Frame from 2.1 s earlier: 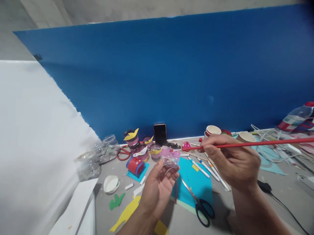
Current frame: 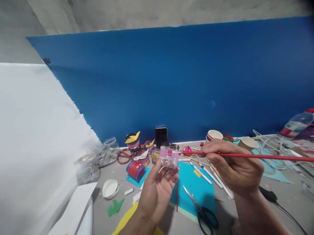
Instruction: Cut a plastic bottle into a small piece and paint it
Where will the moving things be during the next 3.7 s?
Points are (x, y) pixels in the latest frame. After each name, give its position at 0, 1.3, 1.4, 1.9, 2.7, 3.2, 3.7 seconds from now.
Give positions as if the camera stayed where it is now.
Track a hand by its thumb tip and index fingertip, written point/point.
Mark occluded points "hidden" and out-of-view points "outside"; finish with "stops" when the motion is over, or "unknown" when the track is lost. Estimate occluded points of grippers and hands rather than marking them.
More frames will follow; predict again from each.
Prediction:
pink-painted clear plastic bottle piece: (169, 157) (170, 156) (169, 157) (168, 156) (157, 198) (150, 210) (156, 187)
long red paintbrush: (246, 155) (242, 156) (245, 155) (240, 154) outside outside outside
left hand: (162, 160)/(166, 159) (161, 159)/(166, 161) (161, 160)/(166, 160) (160, 160)/(165, 160) (147, 208)/(151, 214) (142, 229)/(147, 216) (149, 195)/(151, 192)
right hand: (206, 154)/(206, 155) (204, 155)/(204, 156) (208, 154)/(208, 154) (208, 154)/(208, 153) outside outside (210, 223)/(205, 226)

